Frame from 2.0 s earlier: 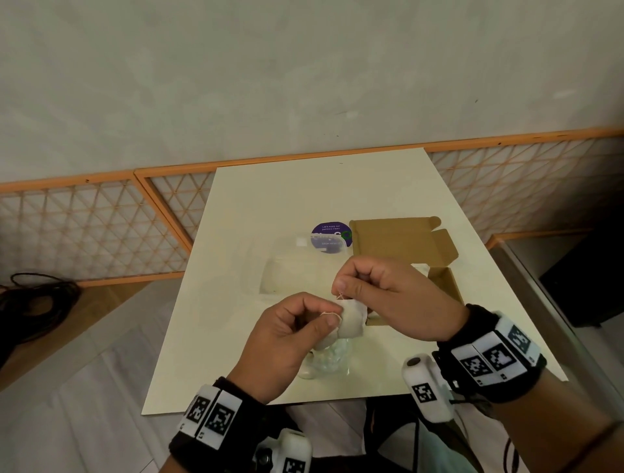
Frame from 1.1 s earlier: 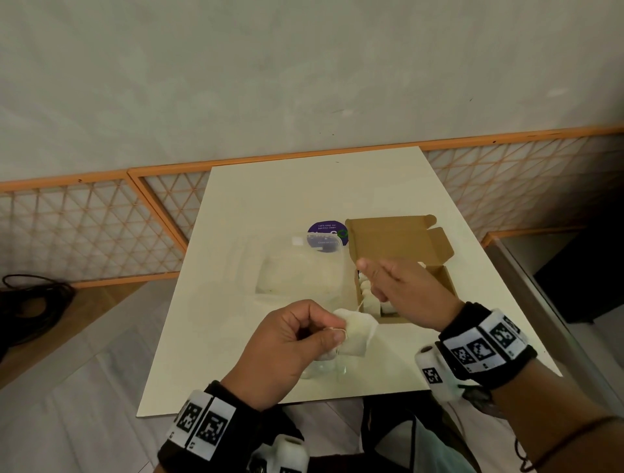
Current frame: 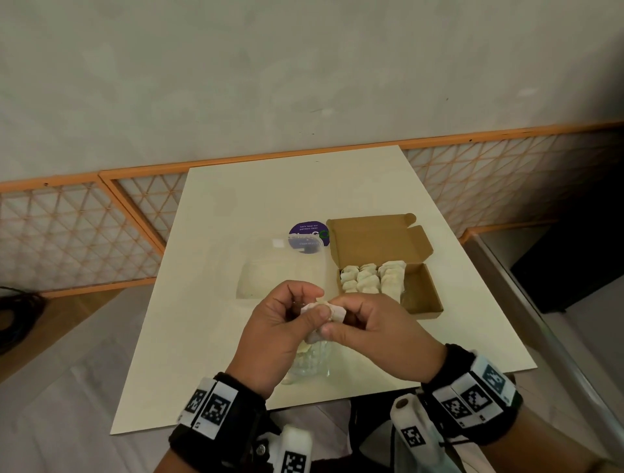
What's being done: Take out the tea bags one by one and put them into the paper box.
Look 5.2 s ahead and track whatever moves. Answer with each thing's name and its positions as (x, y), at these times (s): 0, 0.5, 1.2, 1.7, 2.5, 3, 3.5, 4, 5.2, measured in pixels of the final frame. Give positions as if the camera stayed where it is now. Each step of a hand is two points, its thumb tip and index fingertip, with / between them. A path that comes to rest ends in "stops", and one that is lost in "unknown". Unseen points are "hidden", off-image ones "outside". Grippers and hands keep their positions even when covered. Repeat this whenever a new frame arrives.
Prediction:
white tea bag: (325, 314) (414, 276) (390, 303) stops
white tea bag: hidden hidden hidden hidden (292, 321) (259, 346) (263, 370) (282, 344) (307, 328)
clear plastic bag of tea bags: (308, 359) (308, 359) (308, 359) (294, 349) (284, 361) stops
left hand: (326, 311)/(322, 296) (310, 329)/(309, 323) (298, 341)/(298, 338) (275, 351)/(282, 328) (293, 322)/(291, 328) (253, 338)/(260, 345) (259, 360)/(264, 372) (280, 346)/(278, 349) (306, 318)/(309, 292)
right hand: (321, 326)/(316, 320) (409, 281)/(417, 284) (393, 303)/(400, 300) (294, 350)/(294, 347) (296, 317)/(301, 325) (287, 334)/(285, 336) (289, 345)/(288, 347) (305, 296)/(308, 300) (327, 287)/(321, 291)

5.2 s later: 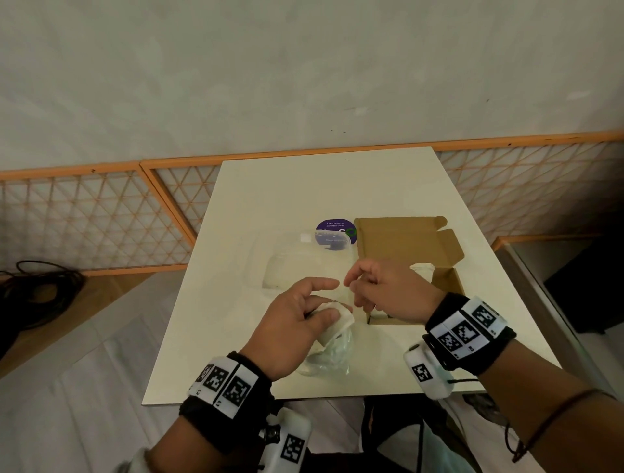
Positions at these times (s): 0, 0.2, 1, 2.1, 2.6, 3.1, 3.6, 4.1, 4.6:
white tea bag: (333, 321) (333, 321) (334, 304) (403, 301) (400, 306) stops
white tea bag: hidden hidden hidden hidden hidden hidden (301, 338) (324, 301) (318, 304)
clear plastic bag of tea bags: (329, 351) (329, 351) (329, 351) (329, 351) (329, 351) (329, 351) (308, 340) (323, 343) (323, 343)
left hand: (333, 311)/(337, 286) (331, 310)/(339, 288) (338, 298)/(340, 296) (401, 289)/(399, 288) (398, 298)/(396, 298) (315, 302)/(314, 302) (291, 354)/(300, 315) (302, 339)/(296, 314) (304, 302)/(306, 305)
right hand: (354, 283)/(348, 286) (351, 290)/(346, 296) (365, 290)/(353, 284) (428, 358)/(423, 349) (433, 379)/(426, 369) (334, 325)/(326, 324) (312, 338)/(318, 336) (336, 294)/(336, 305) (329, 298)/(325, 301)

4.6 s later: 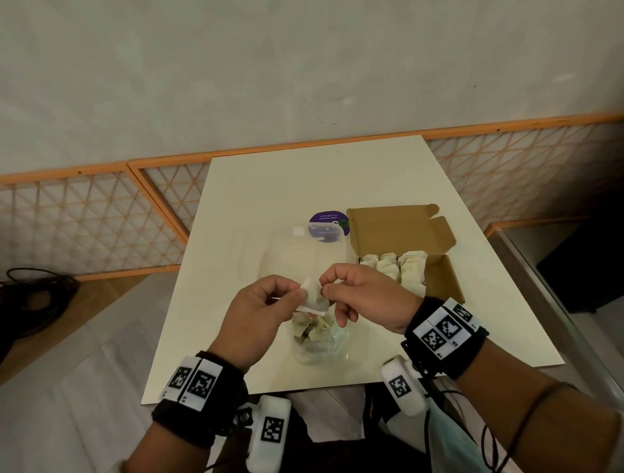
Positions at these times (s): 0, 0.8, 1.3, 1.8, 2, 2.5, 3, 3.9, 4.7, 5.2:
white tea bag: (313, 295) (270, 329) (272, 326) (309, 319) (317, 318) (321, 305) (319, 295) (442, 235) (432, 264) (438, 267)
white tea bag: hidden hidden (301, 308) (327, 292) (329, 288) (329, 291) (325, 289) (444, 230) (433, 259) (438, 259)
left hand: (299, 293)/(301, 297) (262, 318)/(263, 323) (267, 315)/(267, 320) (300, 321)/(297, 323) (312, 309)/(307, 314) (315, 296)/(315, 300) (310, 281)/(313, 282) (307, 312)/(304, 318) (309, 326)/(307, 332) (313, 336)/(311, 332)
right hand: (323, 288)/(320, 292) (299, 327)/(305, 327) (312, 297)/(320, 307) (331, 278)/(332, 282) (333, 278)/(333, 280) (335, 284)/(326, 264) (323, 294)/(320, 265) (442, 236)/(446, 243) (436, 257)/(445, 258) (328, 298)/(330, 307)

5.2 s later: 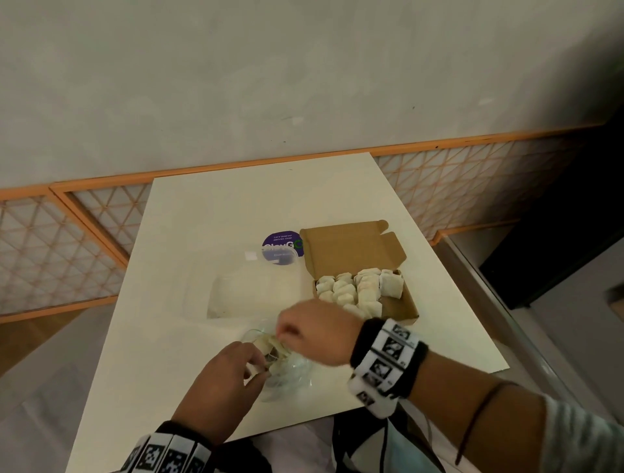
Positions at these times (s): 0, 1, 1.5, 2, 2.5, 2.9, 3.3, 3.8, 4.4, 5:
white tea bag: hidden hidden (257, 331) (256, 326) (234, 333) (227, 346) (236, 345) (230, 337) (219, 359) (244, 372)
clear plastic bag of tea bags: (280, 363) (271, 376) (267, 383) stops
left hand: (268, 376)/(265, 372) (245, 375)/(246, 379) (248, 364)/(240, 363) (251, 325)/(248, 339) (226, 323)/(219, 331) (229, 333)/(235, 334) (256, 344)/(254, 344) (228, 327)/(223, 326) (216, 346)/(219, 342) (250, 365)/(249, 365)
right hand: (282, 332)/(285, 341) (256, 356)/(269, 359) (260, 332)/(272, 320) (258, 341)/(247, 308) (272, 336)/(266, 339) (266, 305)/(267, 329) (253, 294)/(256, 311) (251, 340)/(263, 354) (261, 366)/(265, 363) (261, 337)/(259, 341)

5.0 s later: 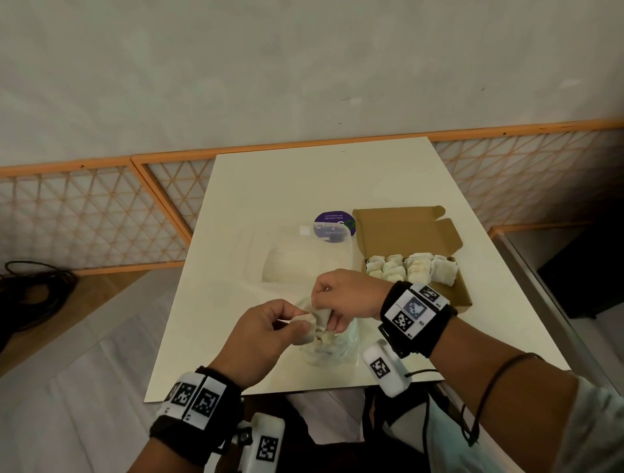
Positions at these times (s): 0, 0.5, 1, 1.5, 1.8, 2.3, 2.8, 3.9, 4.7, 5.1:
white tea bag: (303, 329) (319, 327) (319, 303) (327, 302) (328, 298) (327, 297) (340, 298) (441, 253) (444, 280) (444, 280)
white tea bag: (320, 312) (330, 296) (337, 299) (339, 292) (339, 291) (345, 266) (349, 291) (442, 249) (443, 275) (444, 274)
left hand: (309, 323)/(307, 323) (319, 319)/(318, 319) (324, 293)/(315, 293) (325, 291)/(317, 290) (322, 286)/(315, 287) (323, 291)/(312, 292) (335, 287)/(326, 289) (317, 323)/(311, 327) (319, 325)/(313, 329) (305, 311)/(284, 308)
right hand: (317, 302)/(315, 305) (332, 285)/(328, 286) (336, 291)/(334, 289) (332, 304)/(323, 286) (335, 297)/(334, 291) (354, 270)/(354, 268) (338, 307)/(339, 292) (451, 256)/(457, 247) (448, 280)/(450, 272) (377, 268)/(404, 270)

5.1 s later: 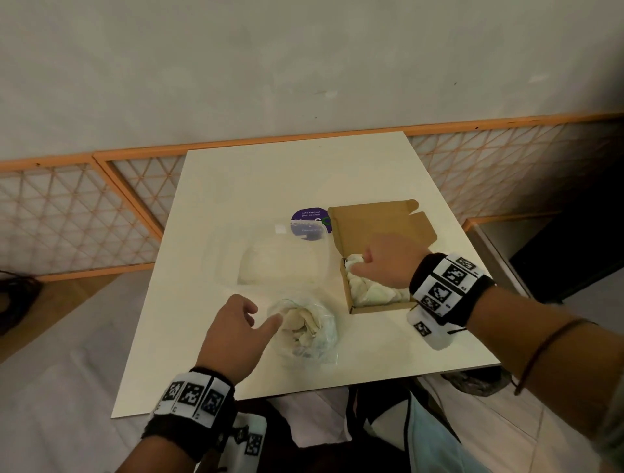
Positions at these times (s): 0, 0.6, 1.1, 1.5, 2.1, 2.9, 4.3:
clear plastic bag of tea bags: (304, 330) (294, 340) (286, 325) (297, 329) (283, 327) (293, 343) (302, 330)
left hand: (279, 315)/(257, 312) (272, 315)/(273, 323) (259, 314)/(257, 311) (280, 308)/(279, 320) (261, 325)/(269, 316) (290, 337)/(280, 350) (293, 340)/(293, 327)
right hand: (352, 266)/(378, 268) (327, 320)/(324, 318) (311, 304)/(314, 308) (297, 314)/(308, 295) (310, 307)/(306, 313) (321, 318)/(327, 325) (313, 311)/(313, 313)

